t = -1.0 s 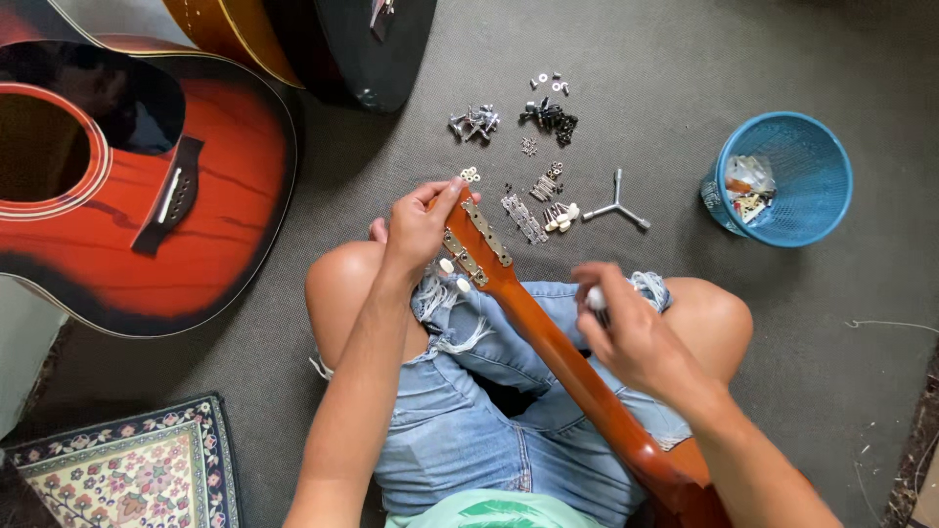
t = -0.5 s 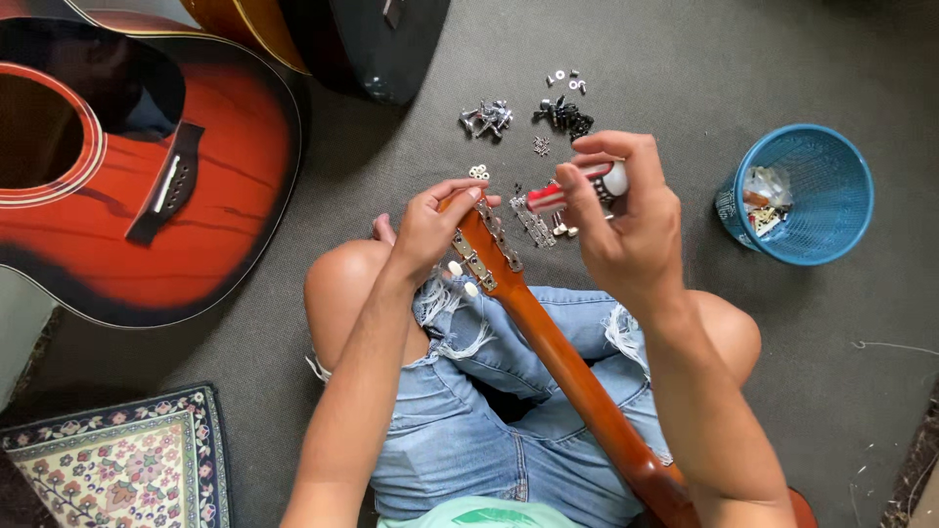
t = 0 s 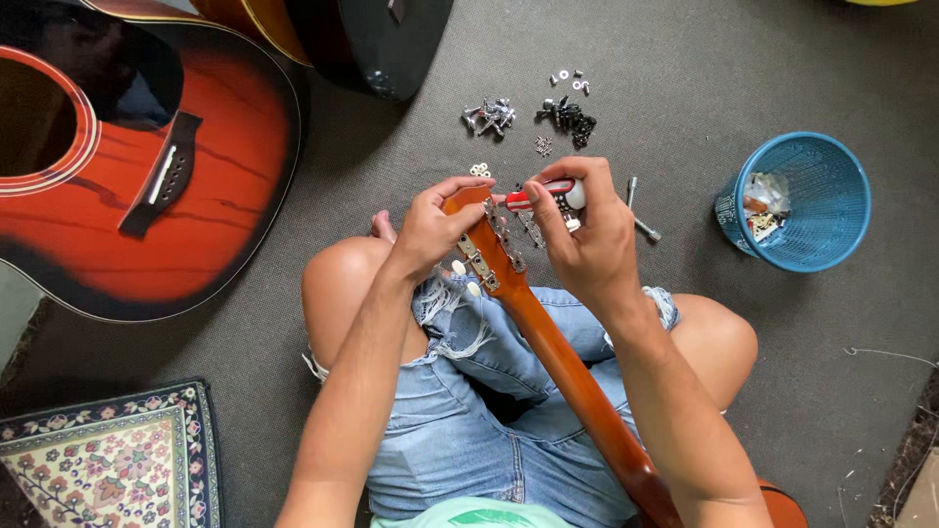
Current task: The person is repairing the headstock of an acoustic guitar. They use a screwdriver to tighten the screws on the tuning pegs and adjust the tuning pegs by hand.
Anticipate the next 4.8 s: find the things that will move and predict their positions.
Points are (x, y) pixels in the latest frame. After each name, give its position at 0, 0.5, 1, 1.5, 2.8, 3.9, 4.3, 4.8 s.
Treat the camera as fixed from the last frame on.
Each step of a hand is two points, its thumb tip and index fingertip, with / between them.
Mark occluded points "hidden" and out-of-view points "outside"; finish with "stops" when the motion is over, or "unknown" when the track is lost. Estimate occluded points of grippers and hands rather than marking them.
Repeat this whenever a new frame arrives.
red, white and black screwdriver: (540, 197) (527, 196) (523, 198) (511, 201) (502, 212) (505, 200) stops
right hand: (535, 187)/(549, 178) (522, 188)/(534, 177) (514, 196)/(524, 184) (498, 208)/(512, 188) (494, 231)/(480, 177) (491, 216)/(499, 171) (489, 207)/(498, 165) (497, 203)/(495, 167)

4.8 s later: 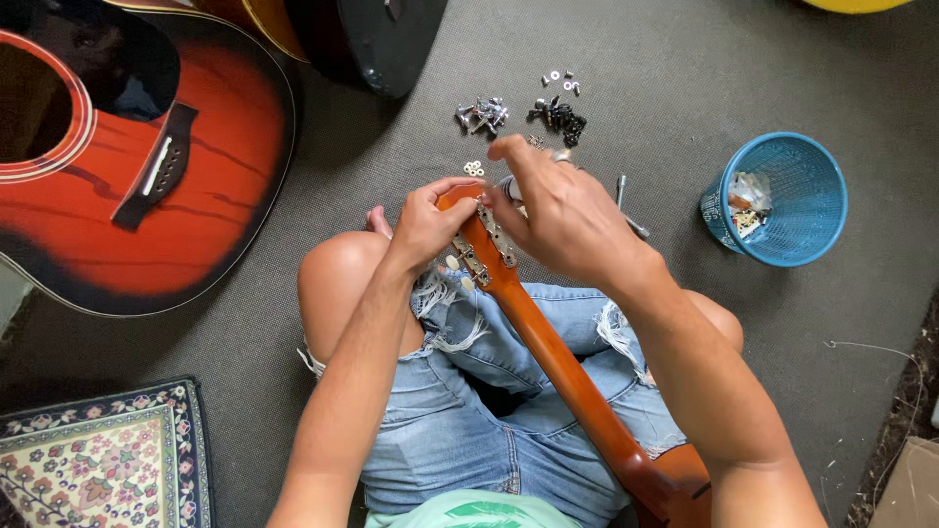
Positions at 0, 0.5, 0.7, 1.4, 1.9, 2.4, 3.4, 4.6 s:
red, white and black screwdriver: (508, 189) (510, 184) (504, 187) (506, 185) (507, 188) (511, 183) (556, 154) (580, 130)
left hand: (475, 201)/(484, 179) (475, 201)/(482, 179) (474, 200)/(482, 179) (477, 198)/(485, 177) (476, 197)/(483, 177) (476, 198)/(484, 177) (485, 185)/(492, 175) (489, 191)/(490, 179)
right hand: (494, 192)/(492, 157) (489, 185)/(505, 155) (490, 197)/(494, 147) (489, 195)/(502, 148) (491, 204)/(503, 150) (502, 196)/(514, 165) (552, 154)/(567, 141) (555, 134)/(563, 127)

